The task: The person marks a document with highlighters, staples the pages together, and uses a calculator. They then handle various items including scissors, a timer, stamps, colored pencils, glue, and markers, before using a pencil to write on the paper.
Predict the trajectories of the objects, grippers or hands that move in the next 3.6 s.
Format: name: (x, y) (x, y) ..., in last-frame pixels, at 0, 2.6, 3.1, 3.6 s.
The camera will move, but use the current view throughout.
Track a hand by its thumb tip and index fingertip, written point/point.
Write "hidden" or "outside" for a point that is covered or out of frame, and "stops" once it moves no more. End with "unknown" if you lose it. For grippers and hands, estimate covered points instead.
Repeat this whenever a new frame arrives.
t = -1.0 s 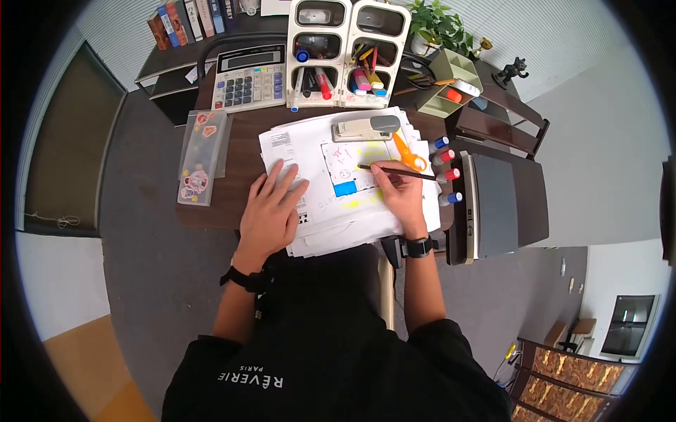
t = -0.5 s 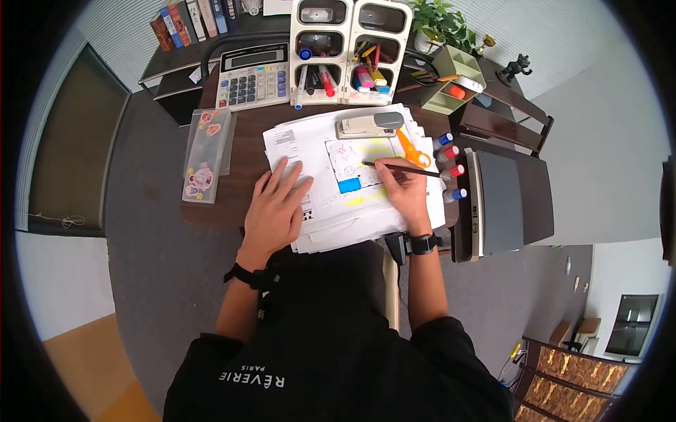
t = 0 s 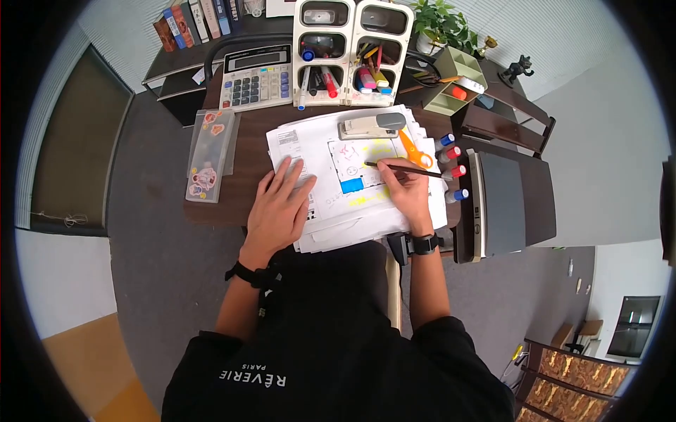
black pencil: (405, 169) (417, 170) (417, 169) (422, 164)
right hand: (379, 168)/(379, 163) (403, 172)/(394, 155) (395, 161)/(388, 154) (404, 161)/(396, 158)

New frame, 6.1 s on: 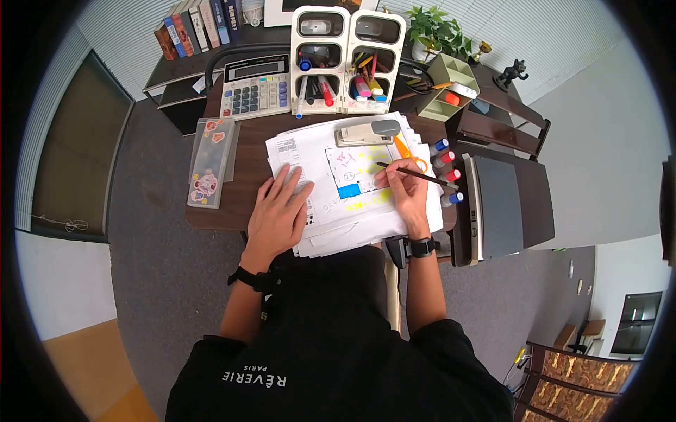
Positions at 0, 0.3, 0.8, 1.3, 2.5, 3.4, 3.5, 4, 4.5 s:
black pencil: (416, 174) (418, 172) (422, 173) (450, 195) (431, 193) (423, 193) stops
left hand: (302, 206)/(310, 185) (302, 205)/(310, 185) (302, 207)/(309, 186) (299, 205)/(304, 188) (353, 141)/(367, 119) stops
right hand: (388, 171)/(388, 169) (394, 166)/(388, 167) (402, 169)/(396, 175) (439, 189)/(435, 185) (414, 179)/(416, 175) (411, 179)/(411, 172) (413, 179)/(412, 173) (408, 179)/(408, 173) (406, 179)/(408, 171)

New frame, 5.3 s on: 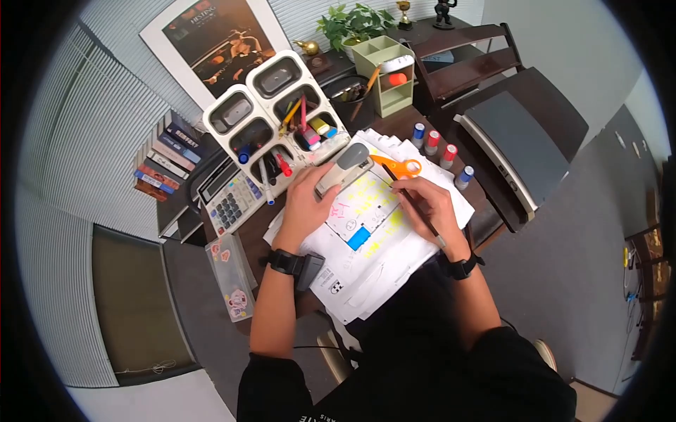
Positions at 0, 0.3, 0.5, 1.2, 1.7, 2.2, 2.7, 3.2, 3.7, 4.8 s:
left hand: (335, 187)/(330, 165) (334, 183)/(329, 163) (322, 176)/(321, 166) (386, 234)/(412, 209) (330, 184)/(334, 169) (273, 135)/(282, 109) (297, 136)/(301, 99) (307, 143)/(308, 101) (323, 124)/(321, 103) (311, 103)/(307, 96)
right hand: (402, 197)/(397, 186) (401, 200)/(396, 192) (406, 200)/(398, 191) (408, 203)/(394, 192) (403, 205)/(401, 165) (404, 205)/(395, 191) (404, 207)/(397, 201) stops

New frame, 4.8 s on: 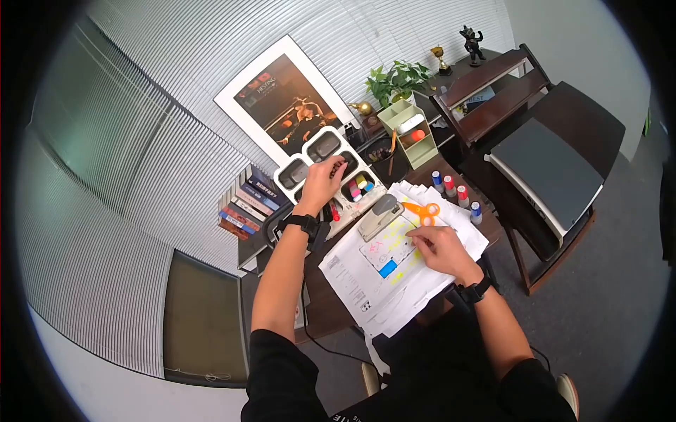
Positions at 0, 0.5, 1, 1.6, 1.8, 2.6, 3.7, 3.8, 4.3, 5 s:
bunch of colored pencils: (336, 169) (324, 161) (382, 229) (389, 231) (387, 227) (364, 235) (370, 236) (369, 236) (361, 235) (364, 234)
pink colored pencil: hidden (327, 155) (382, 231) (384, 226) (385, 225) (364, 231) stops
left hand: (346, 166)/(343, 161) (320, 151)/(321, 151) (380, 224)/(379, 221) (390, 238)/(387, 218) (389, 235)/(392, 230) (366, 231)/(371, 226) (374, 233)/(380, 226) (373, 232)/(380, 227) (364, 229)/(370, 223) (367, 231)/(374, 224)
right hand: (416, 241)/(410, 237) (416, 239)/(410, 235) (395, 256)/(402, 212) (385, 254)/(385, 243) (379, 255)/(381, 244) (388, 254)/(389, 244) (392, 247)/(389, 238) (393, 244)/(392, 238) (390, 250)/(393, 243) (388, 253)/(390, 249)

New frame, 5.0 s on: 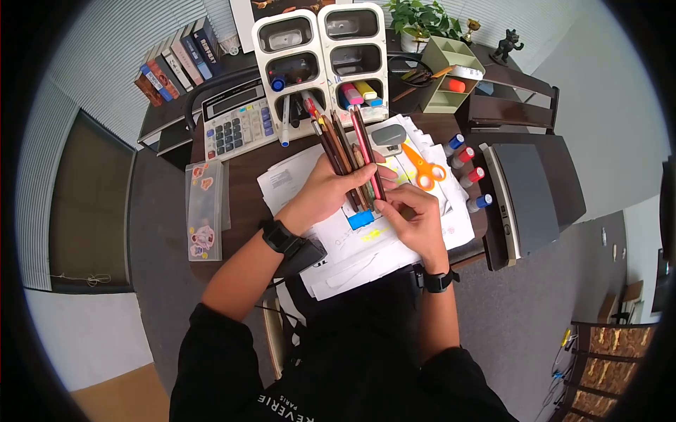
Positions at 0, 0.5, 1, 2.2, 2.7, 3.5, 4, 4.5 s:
bunch of colored pencils: (344, 159) (342, 158) (347, 162) (331, 155) (339, 156) (357, 175) (355, 171) (332, 158)
pink colored pencil: (364, 155) (374, 152) (379, 155) (448, 188) (450, 177) (381, 183) (376, 176) (472, 146)
dark red colored pencil: (371, 153) (377, 153) (386, 160) (446, 182) (453, 186) (386, 183) (381, 174) (483, 148)
left hand: (373, 166)/(382, 159) (371, 161)/(378, 155) (380, 175)/(383, 170) (364, 152)/(372, 154) (371, 159)/(376, 164) (390, 194)/(389, 180) (389, 193)/(385, 189) (373, 170)/(383, 168)
right hand: (379, 204)/(384, 200) (387, 200)/(389, 193) (382, 202)/(385, 196) (398, 194)/(397, 201) (400, 187)/(406, 193) (376, 202)/(395, 215) (391, 212)/(395, 197) (456, 161)/(462, 168)

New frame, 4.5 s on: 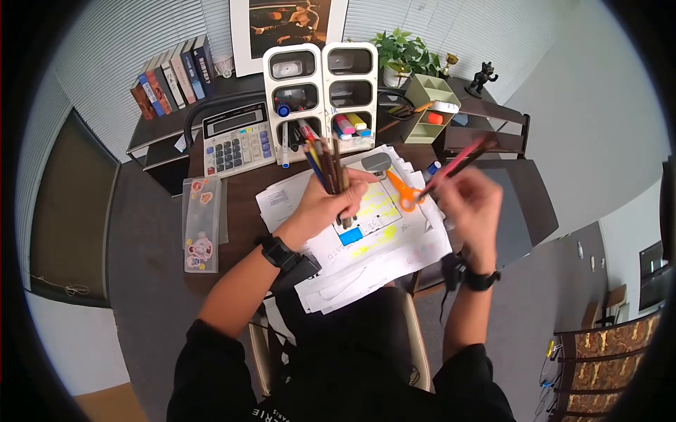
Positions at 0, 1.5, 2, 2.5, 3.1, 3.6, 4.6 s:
bunch of colored pencils: (332, 178) (350, 192) (344, 186) (323, 174) (310, 169) (219, 148) (224, 147)
olive colored pencil: hidden (363, 182) (400, 160) (358, 100) hidden hidden hidden
left hand: (367, 189)/(374, 188) (378, 216)/(374, 209) (372, 198)/(366, 208) (354, 170)/(351, 188) (335, 156)/(337, 172) (228, 116)/(244, 135) (233, 117)/(248, 133)
right hand: (437, 181)/(441, 186) (366, 199)/(366, 194) (434, 145)/(435, 138) (360, 118)/(373, 97) (374, 178)/(375, 166) (316, 186)/(317, 178) (314, 189)/(310, 182)

